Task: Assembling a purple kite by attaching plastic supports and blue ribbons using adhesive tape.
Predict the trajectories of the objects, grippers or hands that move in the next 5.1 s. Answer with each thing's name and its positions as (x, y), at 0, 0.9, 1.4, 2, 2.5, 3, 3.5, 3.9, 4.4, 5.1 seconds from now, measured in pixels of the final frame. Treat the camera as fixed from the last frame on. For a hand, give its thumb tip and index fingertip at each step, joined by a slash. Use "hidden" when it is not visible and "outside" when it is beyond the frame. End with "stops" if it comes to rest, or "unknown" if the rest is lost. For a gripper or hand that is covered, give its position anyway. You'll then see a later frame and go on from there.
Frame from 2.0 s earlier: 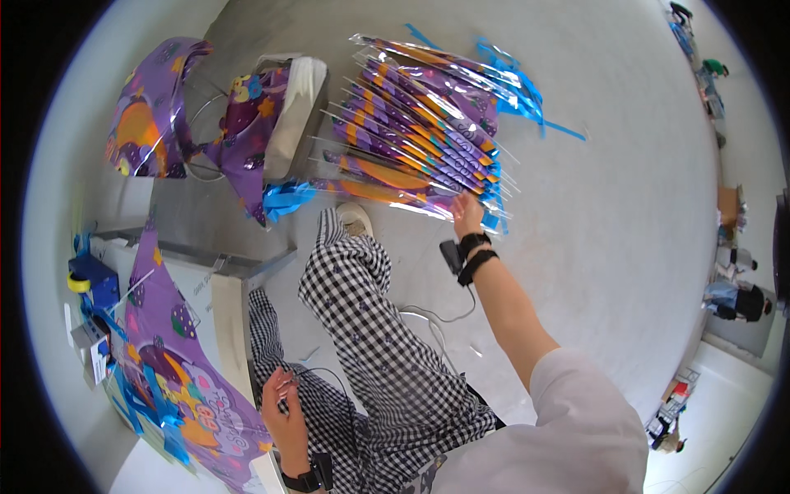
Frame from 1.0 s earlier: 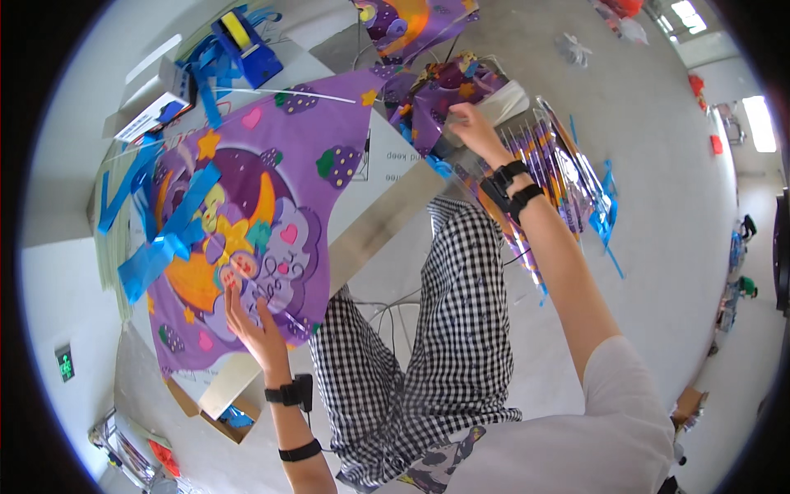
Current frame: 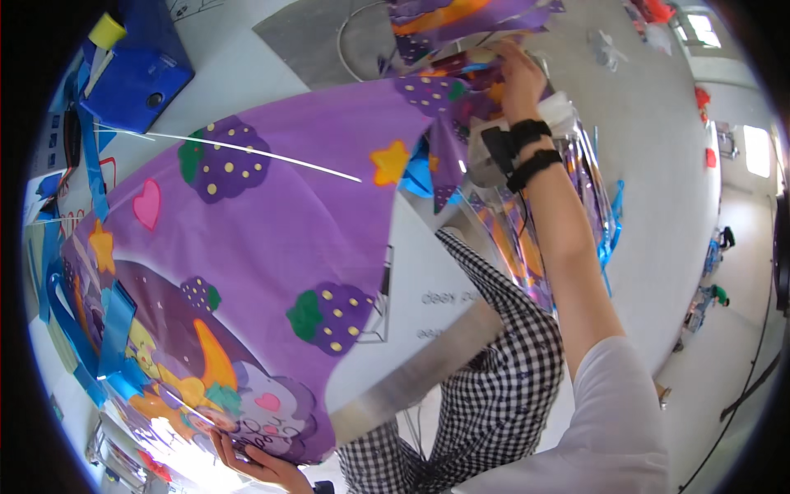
purple StellaLou kite: (191, 377) (191, 377) (191, 377) (194, 367) (197, 367) (204, 343) (204, 325) (208, 363) (219, 443) (219, 443)
purple printed kite sheet: (475, 86) (555, 119) (569, 145) stops
blue ribbon: (117, 346) (117, 346) (117, 346) (117, 346) (117, 346) (117, 346) (117, 346) (112, 351) outside (400, 480)
blue ribbon: hidden hidden hidden hidden hidden hidden hidden hidden (148, 488) outside
left hand: (244, 445)/(221, 432) (259, 419)/(233, 413) (300, 477)/(266, 480) (310, 451)/(293, 454) (299, 462)/(296, 461) (271, 457)/(258, 448) (226, 435)/(184, 420) (143, 389)/(121, 376) outside outside
right hand: (516, 52)/(512, 47) (544, 159)/(546, 152) (572, 361)/(592, 332) (346, 408)/(347, 390) (349, 406)/(354, 396) (357, 404)/(359, 402) (343, 430)/(345, 420) (375, 458)/(399, 448) outside (451, 488)/outside

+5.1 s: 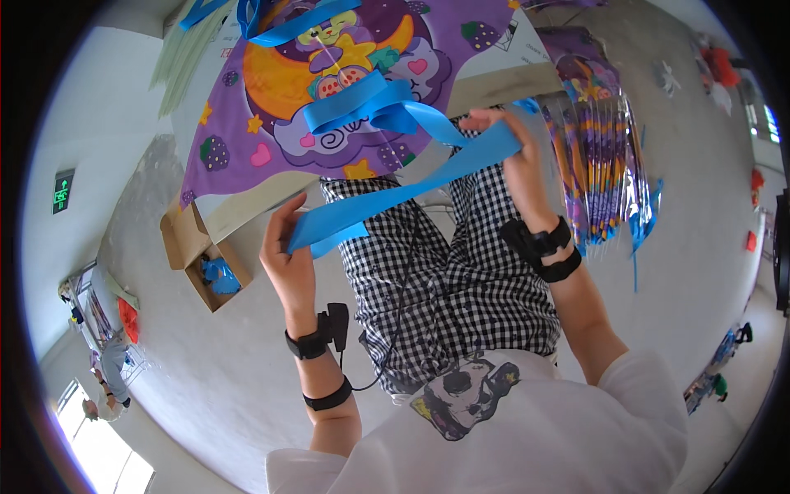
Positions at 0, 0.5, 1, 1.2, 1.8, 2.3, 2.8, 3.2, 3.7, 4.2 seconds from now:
blue ribbon: (438, 173) (589, 145) (640, 165) (686, 161) (572, 188) (512, 226) (507, 234) (504, 201) (494, 209) (491, 169)
blue ribbon: (352, 105) (349, 88) (368, 82) (357, 94) (356, 72) (316, 85) stops
left hand: (302, 233)/(303, 197) (316, 117)/(312, 91) (320, 88)/(323, 64) (299, 86)/(304, 65) (375, 115)/(371, 92) (511, 281)/(480, 196) (467, 256)/(472, 202) (373, 240)/(378, 204) (394, 207)/(406, 194) (370, 162)/(353, 133)
right hand: (490, 135)/(473, 115) (654, 130)/(633, 103) (706, 179)/(692, 151) (749, 233)/(750, 216) (600, 199)/(586, 175) (518, 214)/(510, 190) (525, 222)/(524, 192) (612, 191)/(619, 184) (553, 252)/(564, 198) (419, 161)/(420, 163)

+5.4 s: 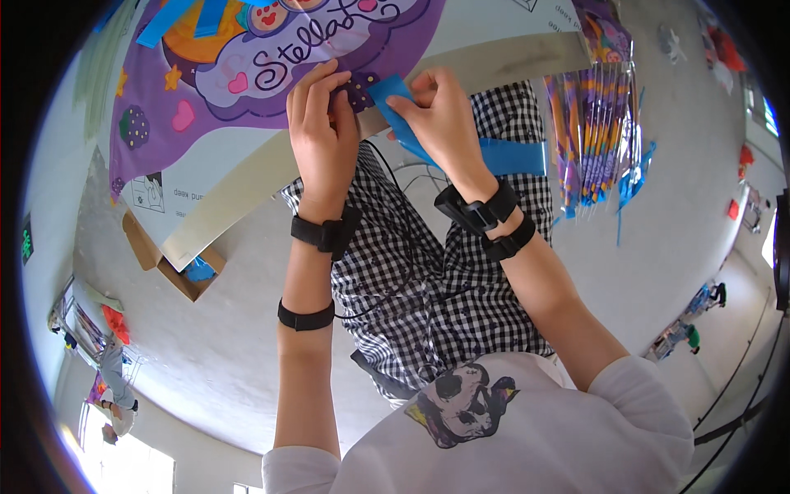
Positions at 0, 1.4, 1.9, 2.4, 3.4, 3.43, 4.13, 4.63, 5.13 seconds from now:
blue ribbon: (494, 156) (499, 137) (499, 137) (500, 138) (486, 134) (489, 131) (485, 109) (474, 110) (486, 109)
left hand: (345, 93)/(347, 74) (367, 124)/(380, 91) unknown

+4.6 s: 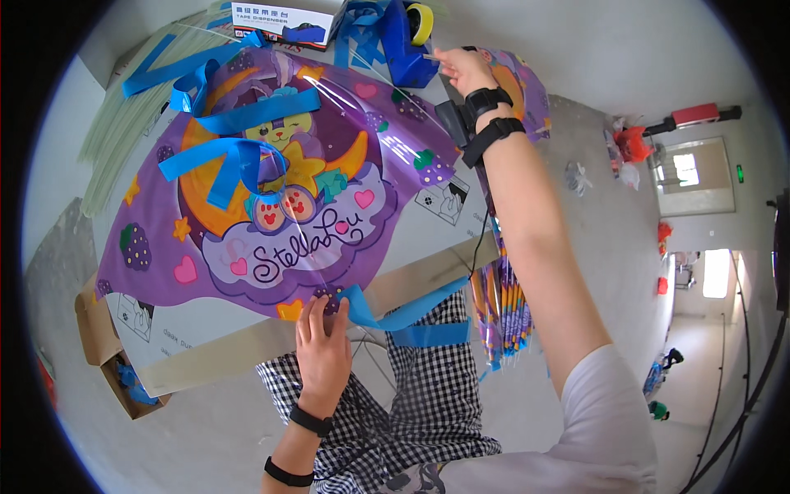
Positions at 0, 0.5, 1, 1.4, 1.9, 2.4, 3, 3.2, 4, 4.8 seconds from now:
blue ribbon: (417, 310) (426, 310) (409, 311) (430, 306) (436, 304) (384, 315) (377, 311) stops
piece of clear tape: (430, 54) (443, 80) (382, 235) (348, 273) (355, 266) (362, 272) (349, 283) (350, 283) (350, 278) (351, 275)
left hand: (341, 333)/(346, 302) (352, 327)/(363, 296) (341, 327)/(347, 296) stops
right hand: (436, 45)/(442, 48) (450, 75)/(453, 78) (390, 243)/(387, 236) (348, 278)/(364, 254) (356, 277)/(366, 253) (365, 280)/(368, 249) (353, 279)/(370, 262) (353, 281)/(370, 261) (354, 272)/(365, 258) (356, 266)/(365, 251)

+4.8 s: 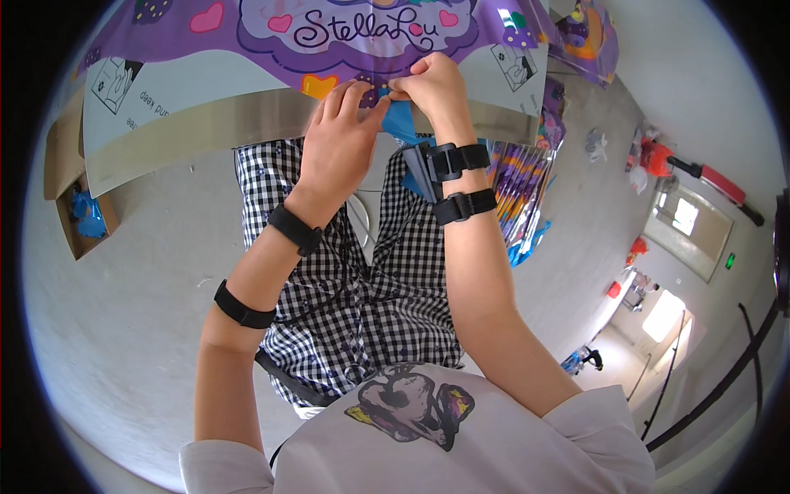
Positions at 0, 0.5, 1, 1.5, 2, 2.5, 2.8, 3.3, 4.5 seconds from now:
blue ribbon: (405, 128) (402, 133) (396, 133) (419, 158) (411, 162) (432, 165) (432, 164) (420, 166) (376, 61)
blue ribbon: outside outside outside outside outside outside outside outside (517, 261)
piece of clear tape: hidden hidden hidden hidden hidden hidden outside outside (716, 190)
left hand: (366, 127)/(384, 99) (363, 128)/(386, 99) (362, 130)/(386, 96) (378, 128)/(388, 92) (390, 125)/(406, 92) (373, 127)/(388, 93) (374, 127)/(389, 93) (367, 129)/(383, 92) (450, 319)/(480, 233)
right hand: (396, 81)/(412, 71) (391, 90)/(417, 90) (393, 77)/(419, 81) (674, 76)/(662, 72) outside outside outside outside (555, 330)/(705, 198)

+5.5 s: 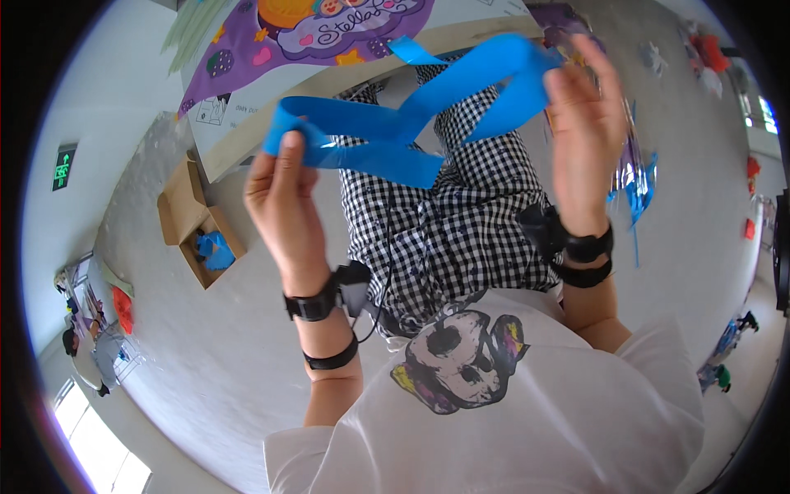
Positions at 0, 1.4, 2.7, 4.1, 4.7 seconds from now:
blue ribbon: (407, 120) (470, 161) (465, 138) (426, 134) (444, 101)
piece of clear tape: (573, 35) (502, 90) (497, 31) (450, 31) (486, 23)
left hand: (285, 140)/(292, 130) (429, 108)/(452, 114) (469, 208)/(464, 192) (445, 141)/(423, 95) (416, 108)/(414, 110)
right hand: (560, 79)/(581, 42) (494, 159)/(517, 92) (467, 117)/(499, 49) (441, 131)/(457, 43) (464, 98)/(492, 34)

